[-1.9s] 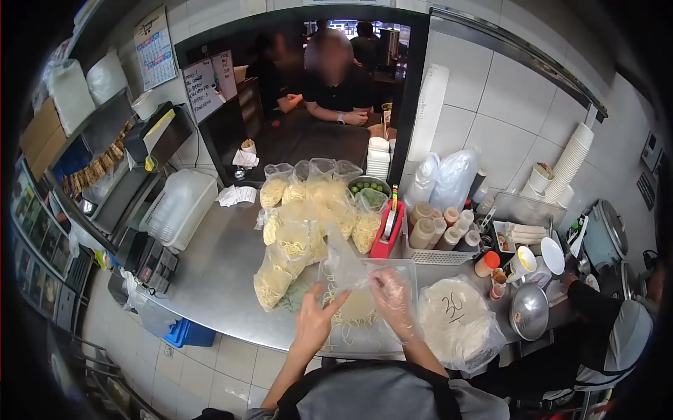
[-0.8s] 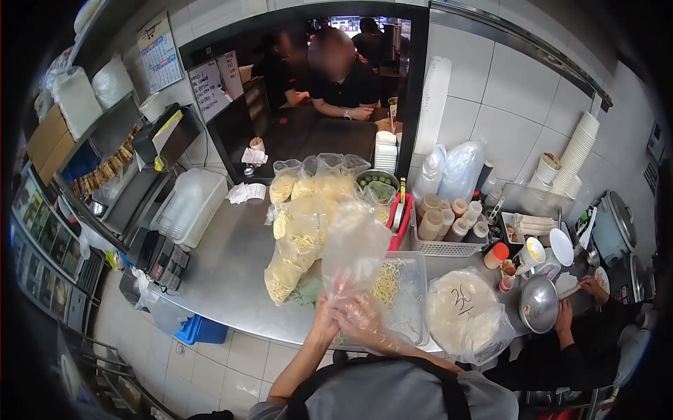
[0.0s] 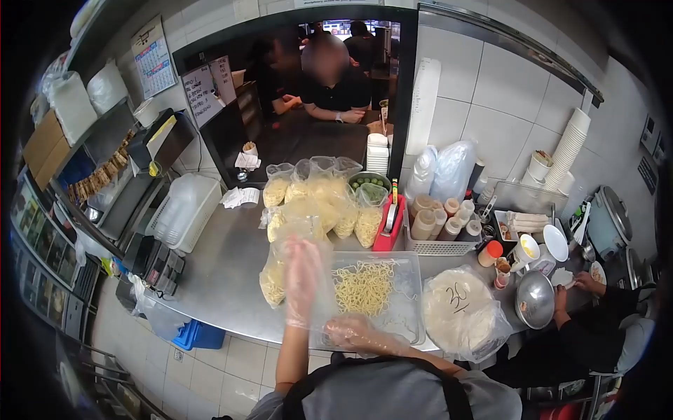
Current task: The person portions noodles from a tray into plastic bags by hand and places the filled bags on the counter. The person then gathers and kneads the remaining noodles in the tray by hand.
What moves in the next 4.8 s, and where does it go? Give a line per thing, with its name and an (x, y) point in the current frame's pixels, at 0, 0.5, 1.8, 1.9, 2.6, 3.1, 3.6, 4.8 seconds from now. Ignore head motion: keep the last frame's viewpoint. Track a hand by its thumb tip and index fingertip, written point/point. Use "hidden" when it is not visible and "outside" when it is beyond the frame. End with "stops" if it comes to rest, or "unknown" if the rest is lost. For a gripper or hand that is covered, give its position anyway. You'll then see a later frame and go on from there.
clear plastic bag: (307, 278) (225, 230) (251, 223) (282, 254) (335, 304) (329, 316) (334, 325) (334, 319)
large clear noodle package with white label: hidden hidden (290, 236) (320, 261) (363, 320) (363, 319) (364, 326) (377, 319)
block of yellow noodles: hidden hidden (295, 237) (323, 265) (362, 323) (365, 322) hidden (379, 321)
left hand: (299, 253)/(295, 235) (230, 212)/(216, 197) (277, 202)/(272, 204) (310, 244)/(307, 240) (357, 297)/(358, 290) (354, 305)/(354, 294) (350, 313)/(350, 307) (358, 320)/(361, 315)
right hand: (330, 336)/(325, 327) (381, 316)/(370, 301) (358, 285)/(368, 246) (338, 288)/(343, 251) (353, 313)/(346, 291) (355, 307)/(364, 298) (355, 318)/(360, 309) (361, 303)/(362, 294)

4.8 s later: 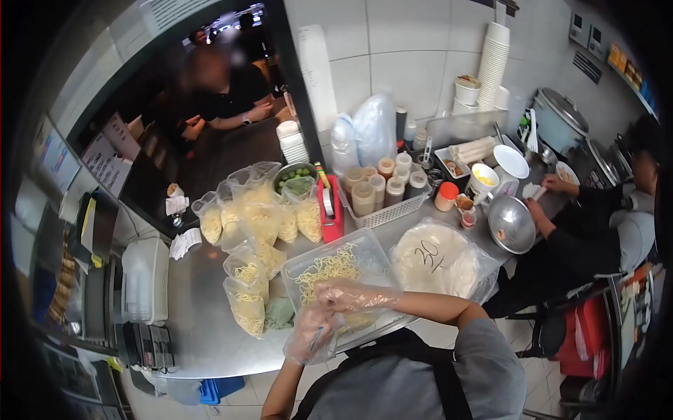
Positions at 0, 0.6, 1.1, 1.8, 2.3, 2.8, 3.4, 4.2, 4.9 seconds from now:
clear plastic bag: (311, 334) (305, 334) (310, 318) (306, 300) (322, 309) (321, 323) (292, 320) (351, 309) (359, 314)
large clear noodle package with white label: (352, 318) (344, 314) (345, 310) (349, 303) (348, 294) (357, 294) (361, 306) (366, 284) (358, 285)
block of yellow noodles: (355, 319) (349, 319) (348, 317) (354, 308) (352, 296) (360, 296) (366, 308) (359, 293) (356, 286)
left hand: (335, 326)/(336, 319) (324, 329)/(334, 316) (324, 311)/(331, 291) (328, 298)/(334, 286) (340, 307)/(336, 302) (341, 308)/(343, 303) (327, 326)/(331, 317) (374, 301)/(375, 291) (382, 309)/(377, 303)
right hand: (329, 310)/(326, 301) (335, 295)/(326, 282) (340, 276)/(334, 270) (337, 267)/(334, 263) (321, 257)/(321, 254) (327, 267)/(324, 265) (335, 303)/(354, 285) (371, 271)/(366, 265) (364, 259)/(367, 256)

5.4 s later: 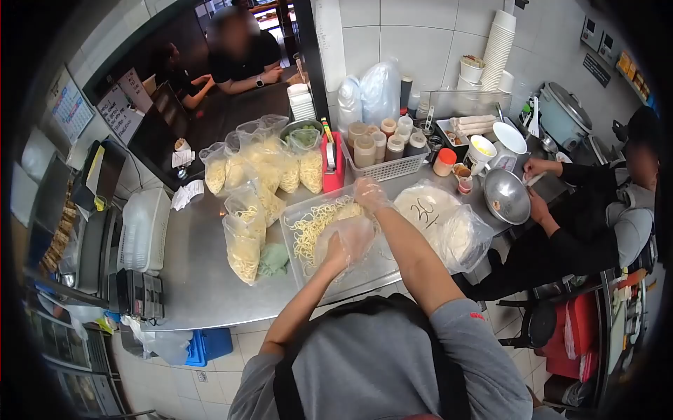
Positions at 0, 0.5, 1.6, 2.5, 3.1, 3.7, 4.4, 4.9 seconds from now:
clear plastic bag: (347, 241) (343, 258) (267, 187) (306, 288) (312, 279) (315, 284) (316, 276) (317, 273)
large clear noodle package with white label: (345, 223) (348, 229) (332, 223) (321, 241) (323, 239) (331, 240) (335, 233) (339, 233)
block of yellow noodles: (342, 224) (346, 229) (331, 229) (325, 246) (323, 244) (332, 248) (336, 240) (337, 239)
left hand: (366, 236)/(361, 231) (364, 250)/(360, 245) (291, 174)/(282, 155) (293, 264)/(309, 246) (301, 248)/(314, 237) (318, 258)/(327, 258) (330, 253)/(312, 244) (335, 254)/(310, 241)
right hand: (358, 189)/(359, 189) (351, 202)/(352, 198) (374, 213)/(348, 212) (362, 207)/(362, 205) (347, 244)/(351, 241) (347, 225)/(347, 224) (370, 218)/(368, 210) (363, 220)/(363, 218)

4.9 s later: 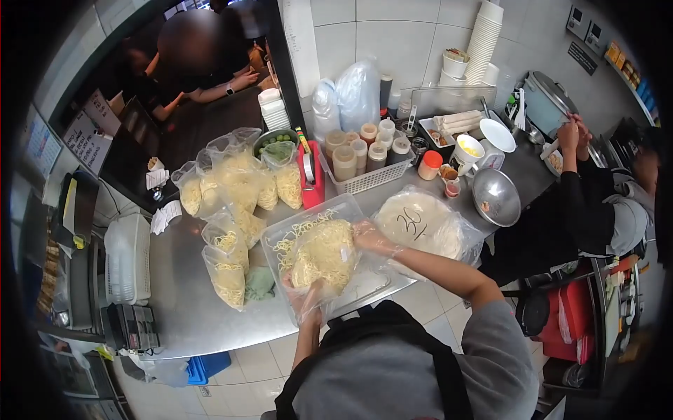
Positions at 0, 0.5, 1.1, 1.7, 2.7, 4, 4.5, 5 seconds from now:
clear plastic bag: (306, 301) (308, 306) (307, 306) (285, 322) (241, 401) outside (156, 411) (201, 407)
large clear noodle package with white label: (324, 255) (316, 266) (318, 259) (279, 278) (236, 373) hidden hidden hidden
block of yellow noodles: (323, 257) (317, 269) (324, 252) (347, 259) stops
left hand: (322, 281)/(294, 268) (302, 282)/(308, 276) (307, 274)/(314, 268) (269, 300)/(280, 286) (250, 383)/(228, 375) outside (166, 414)/(163, 411) (203, 401)/(187, 388)
right hand: (348, 237)/(348, 234) (335, 265)/(336, 262) (314, 291)/(315, 291) (283, 271)/(285, 271) (240, 379)/(226, 365) outside outside/(163, 411) (228, 413)/(223, 409)

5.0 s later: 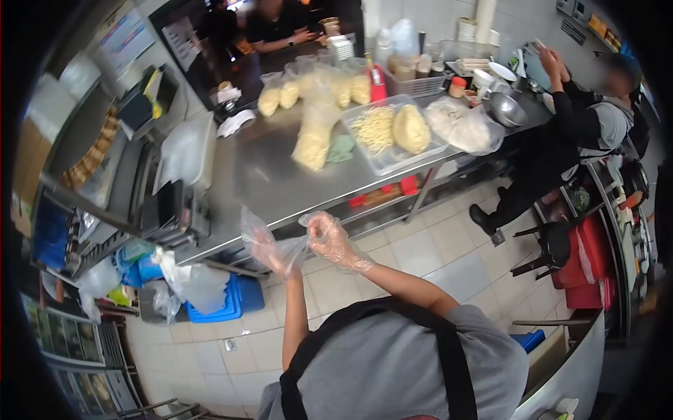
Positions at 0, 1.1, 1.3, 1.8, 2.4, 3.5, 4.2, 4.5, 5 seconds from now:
clear plastic bag: (271, 247) (394, 140) (396, 133) (377, 125) (366, 118) (375, 130) stops
block of yellow noodles: (411, 129) (411, 118) (409, 107) (404, 107) (413, 93) stops
small bag of portioned noodles: (311, 147) (311, 147) (311, 147) (311, 147) (313, 130) (299, 120) (298, 121) (282, 114) (300, 107)
small bag of portioned noodles: (319, 118) (319, 118) (319, 118) (319, 118) (319, 118) (322, 71) (358, 22) stops
left hand: (275, 244)/(256, 233) (413, 134)/(392, 115) (415, 134)/(391, 106) (397, 122)/(377, 109) (344, 95)/(337, 86) (296, 78)/(296, 79) (317, 114)/(298, 105) (264, 104)/(267, 100) (273, 96)/(276, 99)
right hand: (310, 243)/(310, 229) (415, 113)/(410, 114) (415, 115)/(410, 105) (400, 105)/(391, 100) (390, 107)/(387, 107) (387, 106)/(387, 108) (389, 105)/(387, 106) (389, 107)/(386, 109) (387, 111)/(386, 111)

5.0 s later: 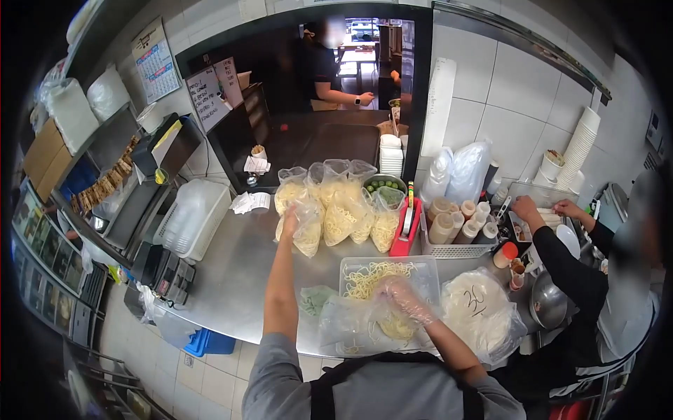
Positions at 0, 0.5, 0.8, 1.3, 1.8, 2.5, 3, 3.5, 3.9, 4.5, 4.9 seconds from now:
clear plastic bag: (350, 320) (349, 317) (353, 314) (336, 286) (341, 287) (357, 292) (335, 292) (366, 320) (369, 322) (368, 313) (370, 323)
block of yellow noodles: (395, 320) (395, 320) (395, 320) (395, 320) (395, 320) (395, 320) (395, 320) (399, 298) (397, 300) (392, 291) (401, 300)
small bag of portioned noodles: (306, 228) (298, 215) (300, 225) stops
small bag of portioned noodles: (336, 220) (336, 220) (330, 238) stops
left hand: (282, 202)/(289, 202) (299, 218)/(287, 226) (348, 225)/(325, 215) (289, 302)/(295, 301) (317, 302)/(317, 297) (353, 276)/(357, 264) (351, 284)/(347, 257) (396, 323)/(381, 281) (400, 328)/(381, 286) (398, 311)/(380, 288) (402, 328)/(389, 288)
right hand: (383, 295)/(381, 295) (384, 295)/(382, 294) (383, 300)/(381, 295) (388, 285)/(384, 278) (386, 276)/(384, 279) (357, 313)/(354, 299) (372, 315)/(375, 294) (396, 317)/(404, 278) (393, 319)/(398, 278) (392, 319)/(402, 276) (408, 327)/(405, 281)

